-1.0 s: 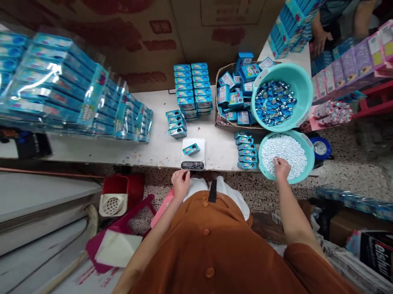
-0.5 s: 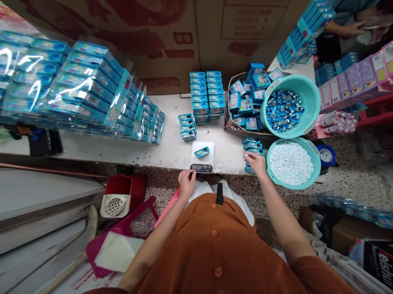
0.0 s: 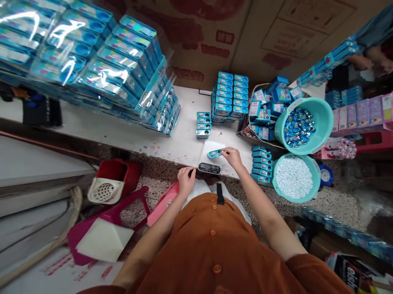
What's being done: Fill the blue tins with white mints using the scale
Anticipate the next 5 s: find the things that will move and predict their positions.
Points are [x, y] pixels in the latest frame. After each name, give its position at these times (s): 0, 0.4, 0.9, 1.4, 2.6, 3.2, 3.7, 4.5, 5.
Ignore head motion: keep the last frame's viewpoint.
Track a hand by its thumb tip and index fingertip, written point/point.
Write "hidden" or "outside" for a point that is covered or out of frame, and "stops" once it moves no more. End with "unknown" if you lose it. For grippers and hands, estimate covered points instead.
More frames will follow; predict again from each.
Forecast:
blue mint tin: [214, 154] [214, 154] [214, 154] [214, 154] [199, 145] [203, 136] [206, 134] stops
white digital scale: [212, 158] [212, 158] [212, 158] [212, 158] [212, 158] [211, 158] [214, 156] [222, 160] hidden
left hand: [194, 170]/[196, 169] [188, 170]/[189, 169] [191, 170]/[192, 170] [202, 177]/[202, 175] [198, 148]/[200, 142] [200, 139]/[201, 132] [203, 136]/[207, 127] [212, 154]/[209, 148] unknown
right hand: [221, 153]/[219, 151] [222, 153]/[220, 150] [272, 172]/[271, 172] unknown

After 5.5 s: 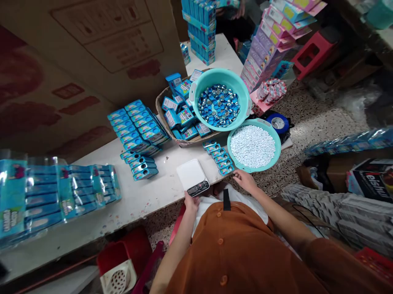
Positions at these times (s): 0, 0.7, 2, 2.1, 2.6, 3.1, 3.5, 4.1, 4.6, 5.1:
blue mint tin: [227, 170] [227, 170] [172, 187] [173, 189] [172, 198] [171, 202] [170, 203] [173, 194] [185, 173] [187, 171]
right hand: [235, 178]/[233, 175] [248, 176]/[246, 174] [227, 187]/[223, 183] [219, 191]/[213, 185] [206, 194]/[201, 182] [203, 194]/[201, 182] [202, 194]/[200, 182] [205, 193]/[201, 181] [240, 175]/[238, 170] [249, 167]/[246, 163]

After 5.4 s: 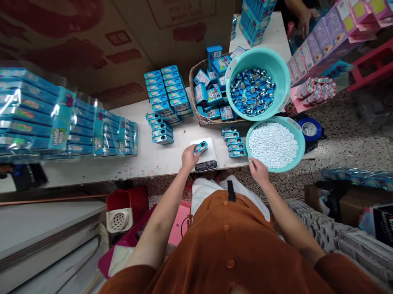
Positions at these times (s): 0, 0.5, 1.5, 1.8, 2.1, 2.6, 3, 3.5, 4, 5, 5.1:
blue mint tin: [200, 148] [183, 160] [199, 148] stops
handful of white mints: hidden hidden hidden hidden hidden [272, 150] [256, 147] [210, 140] [204, 141] hidden hidden
left hand: [200, 152]/[197, 146] [186, 163]/[179, 158] [199, 152]/[196, 146] [199, 156]/[189, 145] [190, 171]/[184, 165] [191, 179]/[190, 175] [189, 176]/[189, 173] [176, 178]/[177, 176] [161, 182]/[164, 180] [164, 181]/[167, 179] [166, 180]/[168, 178]
right hand: [249, 163]/[246, 160] [211, 174]/[209, 163] [264, 154]/[267, 149] [258, 151]/[269, 146] [260, 147]/[264, 148] [275, 143]/[271, 148] [256, 140]/[256, 144] [214, 132]/[210, 135] [211, 129]/[203, 136] [256, 141]/[251, 143] [260, 143]/[258, 144]

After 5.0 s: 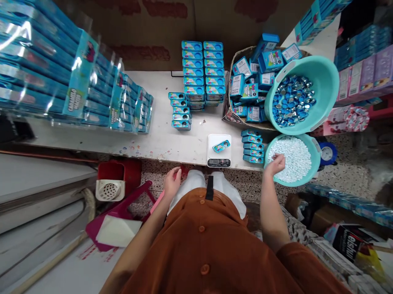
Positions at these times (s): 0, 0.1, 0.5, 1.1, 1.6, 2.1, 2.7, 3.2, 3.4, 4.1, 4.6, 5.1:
blue mint tin: [221, 146] [221, 146] [221, 146] [221, 146] [246, 154] [247, 166] [248, 166] [223, 151] [218, 146] stops
left hand: [180, 171]/[181, 168] [182, 171]/[182, 168] [192, 171]/[192, 168] [222, 154]/[215, 142] [240, 160]/[246, 151] [243, 170]/[252, 162] [243, 172]/[252, 164] [227, 156]/[222, 148] [223, 150]/[217, 144] [209, 160]/[201, 151] [203, 170]/[195, 163] [204, 170]/[198, 164]
right hand: [283, 155]/[275, 155] [284, 157]/[280, 157] [274, 158]/[277, 158] [281, 159]/[282, 159] [271, 151]/[263, 148] [264, 152]/[263, 152] [258, 152]/[260, 154] [288, 159]/[286, 158] [305, 163]/[297, 159] [289, 171]/[283, 168] [285, 169]/[281, 168] [285, 171]/[281, 170]

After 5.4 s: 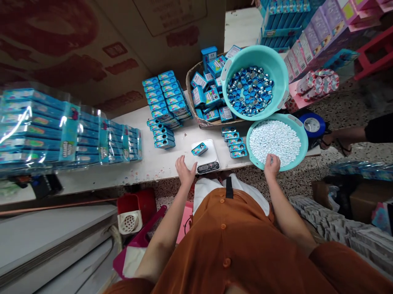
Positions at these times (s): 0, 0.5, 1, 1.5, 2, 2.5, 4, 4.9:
blue mint tin: [200, 149] [186, 155] [167, 148] stops
blue mint tin: [238, 154] [238, 154] [238, 154] [238, 154] [239, 155] [237, 155] [201, 150] [200, 151]
left hand: [196, 164]/[185, 156] [184, 159]/[184, 152] [164, 152]/[161, 145] [228, 161]/[228, 153] [234, 160]/[235, 155] [235, 160]/[235, 158] [199, 156]/[198, 148] [196, 182]/[188, 174]
right hand: [270, 157]/[267, 156] [266, 160]/[265, 159] [255, 163]/[256, 162] [262, 160]/[261, 159] [241, 155]/[243, 154] [244, 156]/[244, 154] [257, 158]/[255, 157] [262, 154]/[267, 150]

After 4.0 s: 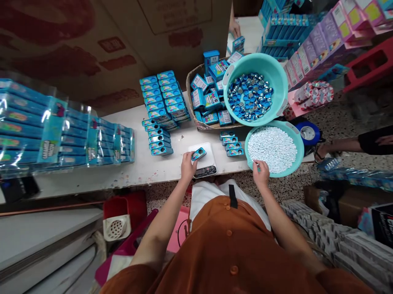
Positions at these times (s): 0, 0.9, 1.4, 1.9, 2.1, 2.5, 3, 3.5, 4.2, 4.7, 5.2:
handful of white mints: hidden hidden hidden [269, 153] [245, 151] [212, 143] [203, 144] [201, 145] hidden hidden hidden
left hand: [197, 159]/[196, 152] [192, 187]/[184, 178] [190, 189]/[182, 181] [188, 185]/[183, 179] [188, 179]/[184, 173] [185, 168]/[181, 160] [172, 176]/[170, 170] [168, 176]/[166, 170] [166, 177]/[165, 172] [167, 177]/[167, 173] [180, 175]/[180, 171]
right hand: [255, 164]/[253, 162] [260, 159]/[265, 155] [260, 153]/[260, 155] [273, 145]/[271, 148] [247, 145]/[247, 144] [216, 134]/[213, 139] [209, 134]/[205, 142] [207, 135]/[201, 145] [203, 137]/[197, 145] [234, 145]/[227, 147] [256, 152]/[263, 149]

